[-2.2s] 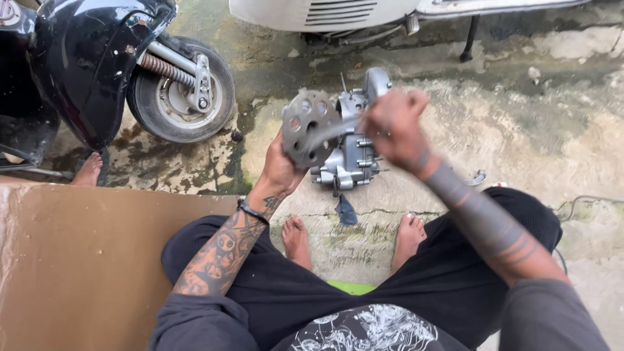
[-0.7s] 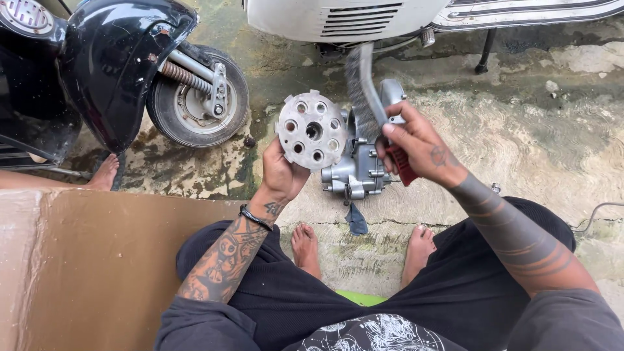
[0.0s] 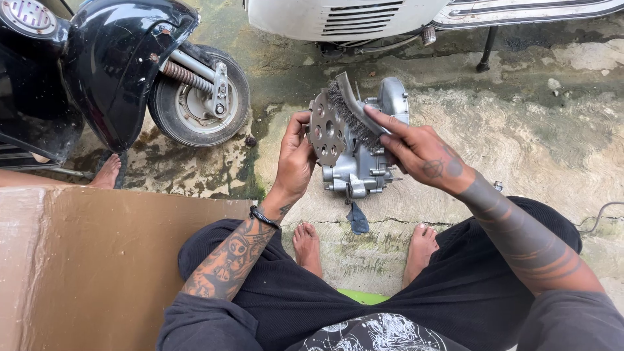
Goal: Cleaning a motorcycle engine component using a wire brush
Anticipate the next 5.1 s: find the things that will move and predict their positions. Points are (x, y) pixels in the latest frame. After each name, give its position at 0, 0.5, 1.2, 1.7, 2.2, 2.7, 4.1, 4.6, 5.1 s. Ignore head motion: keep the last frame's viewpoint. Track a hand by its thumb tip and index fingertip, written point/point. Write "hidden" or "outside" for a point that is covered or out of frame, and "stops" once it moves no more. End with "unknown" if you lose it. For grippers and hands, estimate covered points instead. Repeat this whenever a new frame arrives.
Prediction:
wire brush with red handle: (365, 119) (359, 120) (353, 129) (353, 126) (372, 103) (410, 70) (358, 118) stops
left hand: (316, 128)/(319, 121) (323, 132)/(325, 126) (322, 132)/(324, 128) (321, 134)/(322, 129) (322, 130)/(325, 126) (303, 139)/(311, 125) (319, 134)/(325, 124) stops
right hand: (388, 138)/(369, 112) (385, 140)/(365, 110) (378, 151)/(358, 122) (378, 149)/(358, 119) (390, 128)/(377, 96) (428, 95)/(420, 55) (390, 141)/(369, 111) stops

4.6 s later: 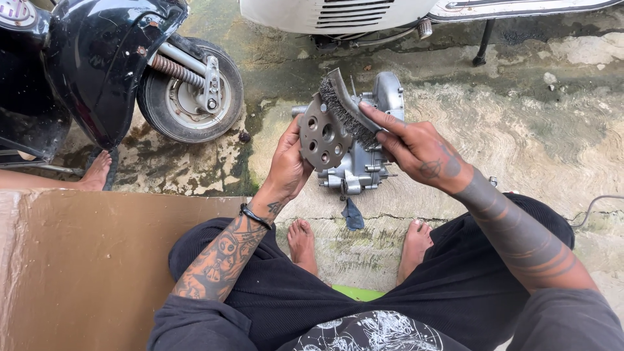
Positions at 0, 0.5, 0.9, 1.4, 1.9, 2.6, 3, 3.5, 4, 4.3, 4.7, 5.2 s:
wire brush with red handle: (352, 113) (351, 115) (350, 114) (349, 111) (351, 112) (349, 114) (348, 114) (351, 109) (346, 122) (413, 54) (445, 36) (430, 60)
left hand: (315, 132)/(319, 124) (315, 136)/(319, 125) (316, 135)/(321, 126) (318, 135)/(323, 130) (320, 137)/(326, 132) (319, 137)/(324, 132) (319, 135)/(323, 132) (320, 136)/(323, 131) (320, 140)/(324, 131) (315, 137)/(316, 110) (309, 132)/(313, 110) (309, 130)/(318, 115)
right hand: (385, 135)/(364, 106) (383, 138)/(363, 108) (380, 137)/(360, 107) (377, 135)/(357, 104) (380, 136)/(361, 105) (378, 139)/(360, 108) (378, 138)/(359, 107) (381, 135)/(362, 104) (374, 147)/(354, 116) (424, 82)/(421, 42) (456, 62)/(455, 35) (442, 72)/(437, 57)

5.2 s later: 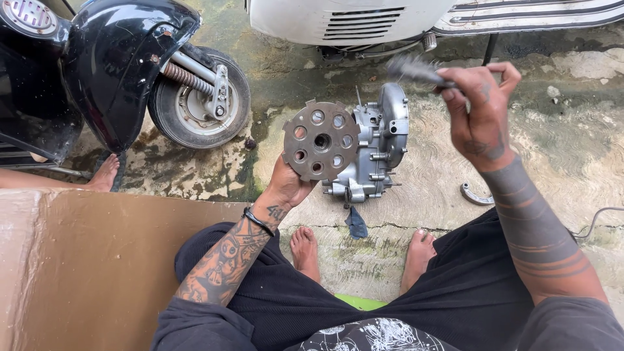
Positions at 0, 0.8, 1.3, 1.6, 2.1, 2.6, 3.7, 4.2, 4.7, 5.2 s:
round metal clutch plate with holes: (321, 141) (319, 148) (320, 148) (321, 149) (320, 146) (319, 146) (326, 154) (322, 149) stops
wire brush with red handle: (434, 75) (408, 95) (387, 117) (379, 123) (383, 108) (398, 103) (367, 146) (362, 142) (356, 152) (339, 175)
left hand: (315, 139)/(324, 125) (319, 145)/(337, 128) (315, 147)/(332, 135) (311, 148)/(327, 137) (303, 144)/(319, 135) (304, 148)/(318, 133) (307, 148)/(322, 134) (307, 149)/(324, 135) (305, 144)/(322, 131) (304, 145)/(322, 131)
right hand: (446, 87)/(441, 73) (413, 96)/(413, 90) (393, 117)/(394, 113) (382, 132)/(384, 125) (399, 103)/(403, 106) (405, 107)/(409, 109) (372, 147)/(374, 142) (371, 148)/(368, 141) (362, 152)/(365, 148) (358, 156)/(362, 151)

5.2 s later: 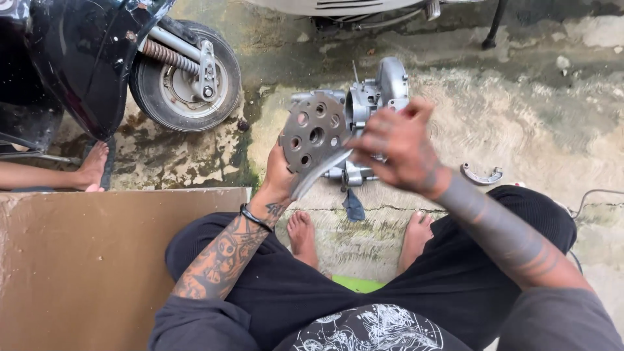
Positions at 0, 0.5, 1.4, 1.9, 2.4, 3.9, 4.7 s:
round metal clutch plate with holes: (314, 134) (325, 140) (308, 127) (302, 108) (298, 120) (328, 142) (288, 116)
wire brush with red handle: (333, 160) (337, 160) (460, 23) (440, 29) (430, 41) (340, 168) (396, 68)
left hand: (296, 127)/(315, 112) (302, 129)/(322, 113) (284, 128)/(304, 112) (280, 116)/(298, 97) (269, 118)/(294, 105) (314, 123)/(334, 129) (261, 108)/(275, 113)
right hand: (354, 140)/(358, 133) (356, 133)/(365, 130) (476, 22)/(474, 36) (454, 33)/(452, 42) (445, 43)/(444, 50) (359, 146)/(362, 146) (409, 92)/(397, 77)

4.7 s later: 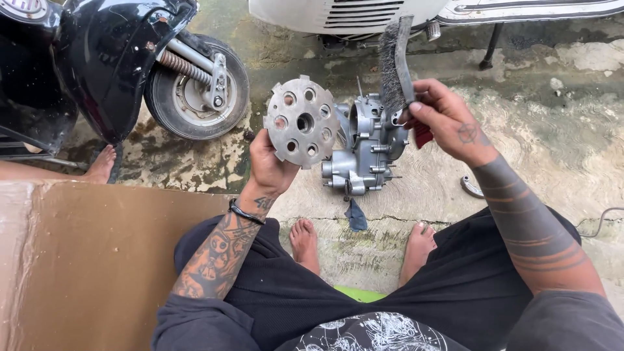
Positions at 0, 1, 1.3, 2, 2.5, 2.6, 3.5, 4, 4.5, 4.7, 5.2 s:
round metal clutch plate with holes: (302, 123) (318, 119) (322, 129) (317, 132) (317, 124) (317, 124) (308, 123) stops
wire brush with red handle: (402, 83) (394, 102) (396, 98) (408, 91) (411, 75) (414, 75) (423, 78) (420, 79) (420, 80) (426, 75) (423, 80)
left hand: (278, 114)/(291, 120) (302, 127)/(304, 107) (302, 124)/(312, 103) (298, 134)/(306, 116) (298, 128)/(312, 112) (297, 128)/(312, 112) (283, 131)/(304, 116) stops
right hand: (414, 105)/(403, 91) (410, 105)/(401, 97) (416, 99)/(411, 91) (426, 89)/(427, 79) (439, 80)/(429, 71) (439, 79)/(430, 72) (444, 78)/(436, 78) (448, 78)/(429, 82) (442, 77)/(426, 87) (454, 74)/(438, 77) (444, 77)/(427, 86)

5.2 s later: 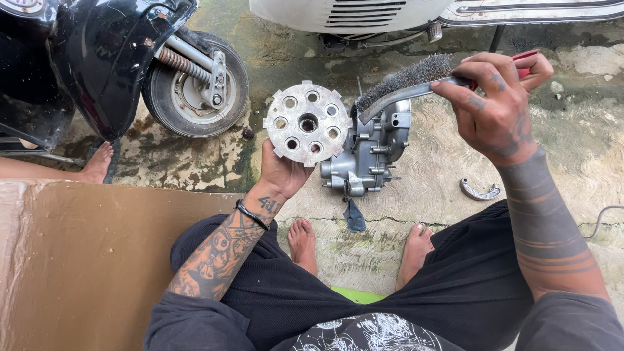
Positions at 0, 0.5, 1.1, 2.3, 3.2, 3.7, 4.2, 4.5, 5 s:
round metal clutch plate with holes: (307, 123) (308, 123) (308, 123) (308, 124) (307, 122) (312, 126) (316, 128) (321, 131) (320, 131)
left hand: (283, 133)/(304, 118) (284, 132)/(305, 118) (285, 132)/(305, 118) (284, 132)/(305, 117) (284, 133)/(304, 118) (292, 132)/(309, 117) (294, 133)/(310, 117) stops
right hand: (449, 80)/(431, 90) (459, 75)/(439, 83) (452, 77)/(435, 89) (453, 79)/(437, 88) (452, 82)/(439, 91) (452, 82)/(440, 90) (451, 85)/(436, 93) (450, 86)/(431, 97) (439, 92)/(428, 100)

